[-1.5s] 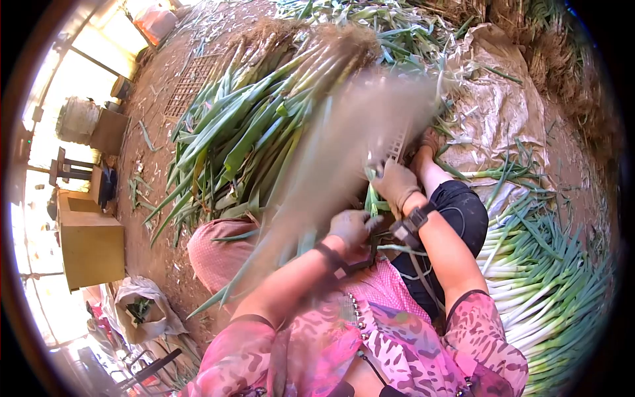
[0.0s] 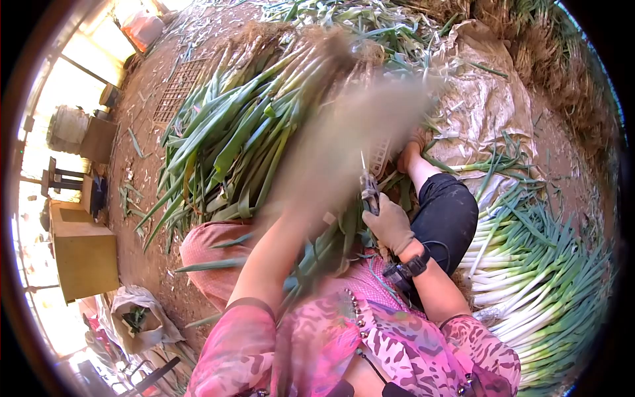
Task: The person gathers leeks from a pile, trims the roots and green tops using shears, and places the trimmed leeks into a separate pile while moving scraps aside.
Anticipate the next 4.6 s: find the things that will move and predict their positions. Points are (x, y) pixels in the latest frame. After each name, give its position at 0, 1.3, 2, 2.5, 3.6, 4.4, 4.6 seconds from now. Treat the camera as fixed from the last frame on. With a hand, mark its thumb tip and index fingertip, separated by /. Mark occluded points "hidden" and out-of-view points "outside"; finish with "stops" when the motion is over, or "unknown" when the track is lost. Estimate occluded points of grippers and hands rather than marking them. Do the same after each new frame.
metal trimming tool: (369, 189) hidden hidden (377, 150) (369, 146) (360, 185) (360, 185)
single leek: (322, 213) (371, 170) (367, 169) hidden hidden hidden hidden
left hand: (357, 173)/(336, 163) (367, 189)/(379, 197) (368, 231)/(367, 222) (370, 168)/(358, 165) (357, 197)/(349, 194) (339, 165)/(329, 159) (350, 165)/(339, 162)
right hand: (366, 212)/(378, 204) (374, 129)/(382, 135) (366, 144)/(377, 140) (372, 155)/(385, 155) (361, 150)/(373, 149) (358, 197)/(368, 192) (356, 202)/(368, 196)

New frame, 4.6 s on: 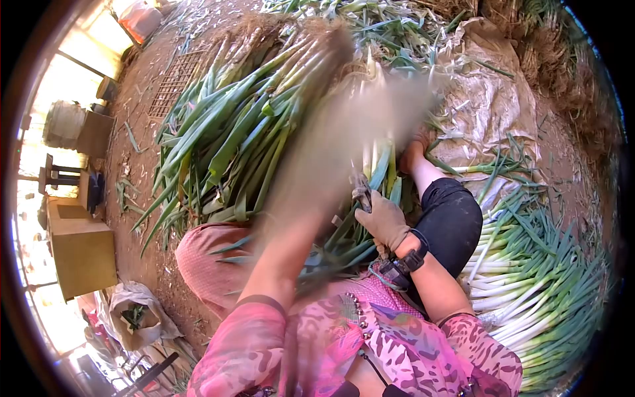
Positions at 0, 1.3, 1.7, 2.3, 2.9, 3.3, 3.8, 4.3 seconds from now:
metal trimming tool: (362, 192) (363, 159) (369, 149) (399, 160) (401, 160) (413, 153) hidden hidden
loose leek leaves: hidden hidden hidden hidden hidden (355, 61) (382, 68) (325, 33)
left hand: (352, 169)/(340, 165) (356, 181)/(348, 177) (332, 166)/(316, 153) (358, 152)/(346, 145) (365, 135)/(359, 132) (363, 17)/(366, 4) (404, 54)/(392, 56) outside
right hand: (358, 209)/(370, 203) (360, 169)/(375, 163) (361, 159)/(373, 153) (389, 163)/(398, 158) (393, 165)/(395, 163) (404, 159)/(408, 154) (366, 139)/(366, 130) (369, 130)/(375, 131)

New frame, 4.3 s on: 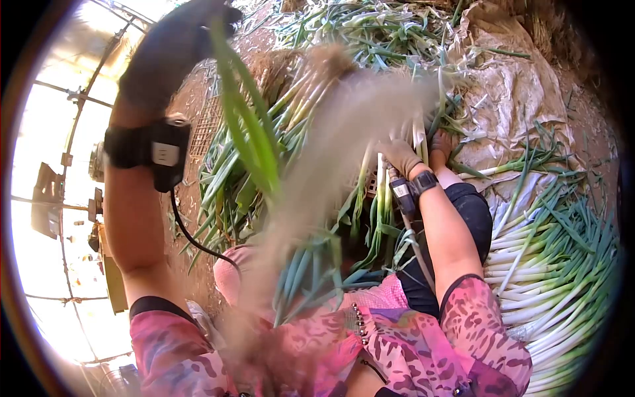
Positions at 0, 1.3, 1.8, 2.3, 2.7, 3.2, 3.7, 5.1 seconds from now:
metal trimming tool: hidden (365, 204) (365, 191) (360, 214) (363, 200) hidden hidden (354, 216)
single leek: hidden (344, 191) (355, 199) (349, 203) (356, 206) (374, 206) hidden hidden
single leek: hidden hidden hidden hidden hidden hidden (276, 142) (309, 155)
left hand: (224, 29)/(244, 0) (362, 195)/(344, 191) (364, 209)/(350, 198) (357, 212)/(338, 195) (364, 218)/(349, 200) (379, 234)/(365, 216) (282, 153)/(268, 148) (340, 191)/(340, 193)
right hand: (375, 150)/(385, 149) (361, 221)/(372, 214) (361, 204)/(375, 199) (363, 234)/(371, 226) (362, 216)/(374, 209) (360, 178)/(372, 175) (359, 208)/(370, 203) (353, 235)/(362, 225)

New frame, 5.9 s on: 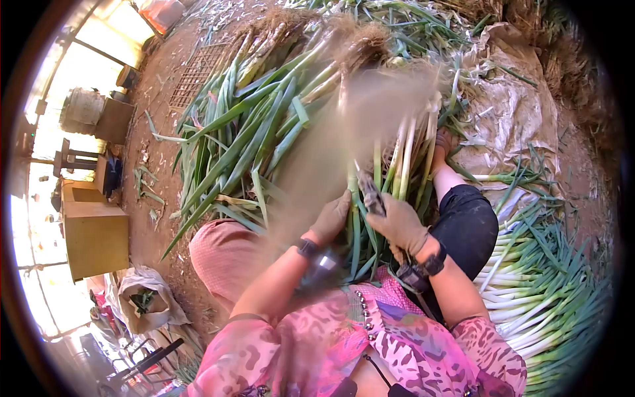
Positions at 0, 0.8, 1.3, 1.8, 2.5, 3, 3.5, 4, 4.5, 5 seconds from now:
metal trimming tool: (370, 194) (387, 190) (394, 158) (380, 172) (375, 190) (389, 152) (388, 156) (387, 161) (376, 173) (405, 172)
single leek: (352, 179) (371, 188) (378, 177) (380, 179) (380, 179) hidden hidden hidden hidden hidden
single leek: hidden hidden hidden (317, 111) (334, 125) (344, 138) (377, 176) hidden hidden hidden
left hand: (348, 194)/(355, 199) (369, 216)/(378, 214) (373, 205)/(368, 207) (332, 139)/(323, 127) (359, 153)/(355, 154) (379, 162)/(374, 167) (389, 205)/(380, 203) (317, 128)/(302, 103) (319, 116)/(298, 106) (310, 101)/(295, 94)
right hand: (370, 211)/(379, 201) (385, 208)/(395, 203) (388, 173)/(400, 170) (377, 187)/(391, 185) (371, 204)/(380, 198) (382, 156)/(394, 154) (386, 135)/(397, 135) (380, 170)/(394, 172) (372, 182)/(382, 181) (401, 149)/(416, 149)

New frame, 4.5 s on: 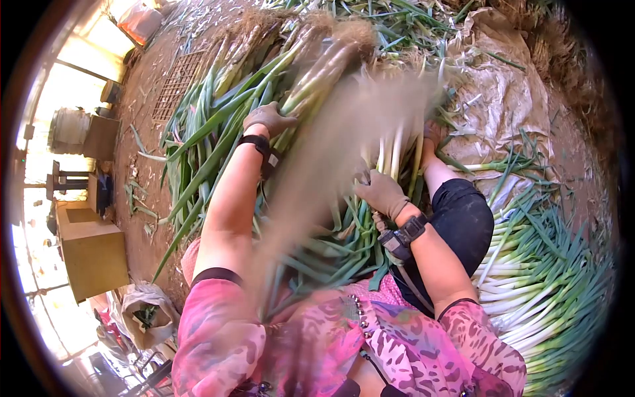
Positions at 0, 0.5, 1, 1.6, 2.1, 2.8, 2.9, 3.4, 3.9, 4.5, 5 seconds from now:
metal trimming tool: (362, 176) (393, 171) (416, 168) hidden hidden hidden hidden hidden hidden hidden hidden
bunch of leeks: hidden (385, 164) (373, 152) (382, 153) (378, 157) (374, 159) (372, 157) (385, 142) (392, 136) (378, 141) (387, 141)
left hand: (299, 122)/(277, 112) (288, 107)/(272, 101) (364, 147)/(352, 143) (377, 147)/(365, 146) (367, 167)/(373, 165) (374, 164)/(374, 161) (374, 150)/(368, 143) (402, 126)/(391, 121) (384, 111)/(392, 121) (375, 121)/(382, 127) (396, 117)/(391, 123)
right hand: (358, 186)/(369, 183) (387, 150)/(402, 148) (411, 175)/(425, 172) (401, 155)/(406, 153) (393, 148)/(392, 144) (382, 151)/(378, 147) (376, 153)/(374, 149) (384, 145)/(413, 138) (395, 130)/(388, 133) (392, 139)/(392, 135) (369, 145)/(373, 137)

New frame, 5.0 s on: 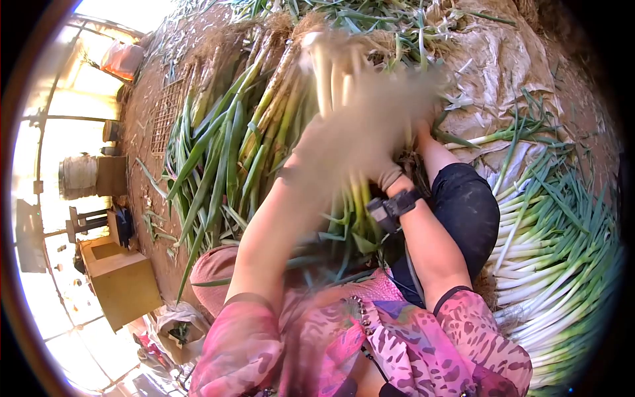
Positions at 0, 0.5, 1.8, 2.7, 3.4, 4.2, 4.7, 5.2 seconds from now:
bunch of leeks: (347, 144) (284, 142) (281, 195) (272, 219) (283, 233) (291, 215) (303, 216) (328, 205)
handful of leek peelings: hidden hidden hidden hidden hidden outside (355, 77) (360, 156)
left hand: (353, 115)/(354, 120) (281, 105)/(284, 105) (281, 165)/(291, 143) (272, 222)/(285, 186) (291, 259)/(313, 219) (308, 225)/(309, 207) (323, 205)/(317, 193) (341, 216)/(328, 200)
right hand: (338, 149)/(344, 137) (410, 114)/(416, 104) (272, 210)/(285, 188) (288, 198)/(286, 174) (320, 189)/(300, 152) (423, 23)/(413, 4) (340, 95)/(342, 81) (323, 132)/(317, 128)

